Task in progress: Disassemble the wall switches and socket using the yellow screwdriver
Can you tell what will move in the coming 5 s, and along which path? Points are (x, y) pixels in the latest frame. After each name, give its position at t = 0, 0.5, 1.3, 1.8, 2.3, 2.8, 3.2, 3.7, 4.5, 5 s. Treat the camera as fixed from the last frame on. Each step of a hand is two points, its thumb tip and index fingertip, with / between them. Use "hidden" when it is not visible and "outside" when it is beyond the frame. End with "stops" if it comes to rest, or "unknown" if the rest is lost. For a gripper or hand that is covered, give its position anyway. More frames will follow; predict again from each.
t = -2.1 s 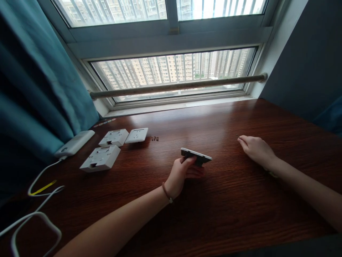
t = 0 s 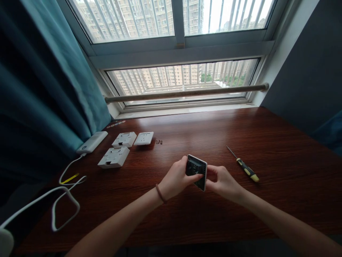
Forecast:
white wall switch with dark back: (197, 171) (201, 169) (193, 161) (197, 157) (197, 155) (196, 156) (190, 147) (186, 140) (192, 143) (191, 141)
left hand: (202, 175)/(193, 168) (204, 170)/(195, 166) (194, 160)/(190, 154) (198, 153)/(194, 151) (198, 150)/(196, 146) (196, 152)/(194, 146) (189, 146)/(186, 137) (187, 136)/(182, 137) (192, 139)/(188, 139) (192, 138)/(189, 135)
right hand: (205, 183)/(195, 174) (207, 178)/(202, 175) (205, 177)/(195, 159) (202, 174)/(195, 163) (200, 171)/(196, 163) (201, 173)/(196, 164) (196, 165)/(190, 152) (190, 154)/(185, 149) (196, 155)/(191, 153) (195, 148)/(190, 146)

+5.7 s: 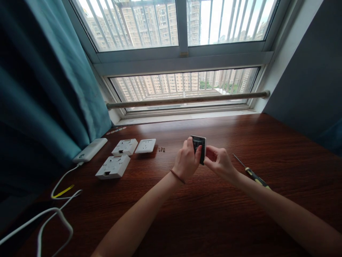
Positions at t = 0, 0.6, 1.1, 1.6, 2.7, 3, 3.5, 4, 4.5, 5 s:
white wall switch with dark back: (199, 149) (194, 145) (197, 149) (191, 146) (208, 157) (197, 150) (199, 154) (197, 153) (215, 159) (225, 165)
left hand: (201, 147)/(196, 139) (194, 141)/(193, 141) (195, 142)/(193, 148) unknown
right hand: (204, 158)/(200, 156) (201, 162)/(196, 145) (203, 163)/(197, 146) (209, 166)/(198, 155) (216, 139)/(197, 152) (208, 159)/(201, 152) (206, 168)/(199, 162) (217, 149)/(205, 145) (232, 143)/(221, 148) (237, 142)/(230, 154)

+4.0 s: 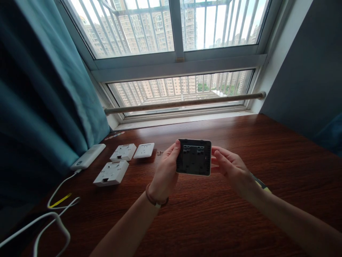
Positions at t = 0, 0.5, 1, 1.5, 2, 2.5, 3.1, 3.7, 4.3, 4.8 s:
white wall switch with dark back: (194, 157) (212, 163) (221, 169) (222, 176) (223, 172) (223, 178) (220, 183) (232, 187) (228, 188) (224, 167)
left hand: (181, 141)/(193, 143) (194, 153)/(206, 147) (204, 170)/(212, 161) (200, 172)/(212, 167) (202, 171)/(213, 165) (202, 167)/(209, 182) (200, 171)/(204, 188) (211, 194)/(223, 198) (210, 200)/(231, 203) (203, 174)/(211, 176)
right hand: (214, 153)/(203, 149) (229, 146)/(218, 152) (233, 146)/(226, 157) (235, 150)/(233, 168) (236, 149)/(236, 168) (230, 150)/(224, 163) (212, 192)/(213, 144) (228, 199)/(210, 148) (225, 203)/(209, 151) (215, 175)/(224, 137)

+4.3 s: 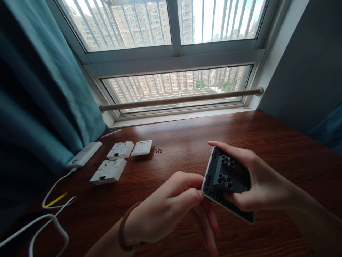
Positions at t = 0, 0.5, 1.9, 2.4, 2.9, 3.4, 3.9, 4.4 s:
white wall switch with dark back: (227, 182) (223, 162) (216, 197) (211, 186) (202, 170) (195, 170) (192, 155) (194, 162)
yellow and black screwdriver: hidden hidden hidden hidden (248, 201) (229, 198) (220, 181) (219, 182)
left hand: (209, 195)/(230, 196) (202, 169)/(210, 171) (231, 198)/(205, 188) (232, 199)/(216, 178) (211, 180)/(207, 165) (196, 172)/(197, 164) (192, 156)/(195, 148) (196, 163)/(199, 158)
right hand: (224, 197)/(208, 146) (214, 170)/(223, 132) unknown

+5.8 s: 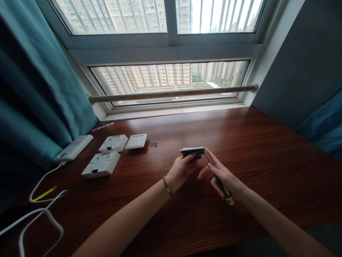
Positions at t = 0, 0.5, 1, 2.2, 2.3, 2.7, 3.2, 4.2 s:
white wall switch with dark back: (192, 151) (189, 149) (190, 151) (190, 174) (190, 175) (192, 167) (188, 169) (191, 166)
yellow and black screwdriver: (218, 181) (211, 179) (211, 178) (216, 178) (217, 178) (215, 181) (214, 182) (212, 198)
left hand: (195, 155)/(196, 154) (193, 153)/(192, 150) (192, 156)/(194, 146) (189, 150)/(202, 157) (195, 154)/(204, 163) (199, 154)/(197, 159) (198, 169)/(193, 170) (187, 184)/(193, 166)
right hand: (209, 164)/(207, 150) (204, 163)/(203, 148) (203, 169)/(201, 151) (211, 173)/(203, 156) (208, 175)/(201, 158) (198, 184)/(199, 152) (196, 175)/(191, 167) (197, 178)/(200, 166)

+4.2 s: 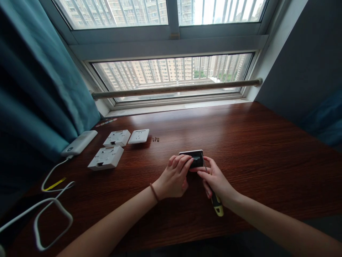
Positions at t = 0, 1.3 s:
white wall switch with dark back: (192, 159) (200, 164)
yellow and black screwdriver: (213, 190) (230, 183)
left hand: (189, 176)/(194, 159) (203, 176)/(202, 161)
right hand: (199, 170)/(202, 160) (205, 162)/(206, 165)

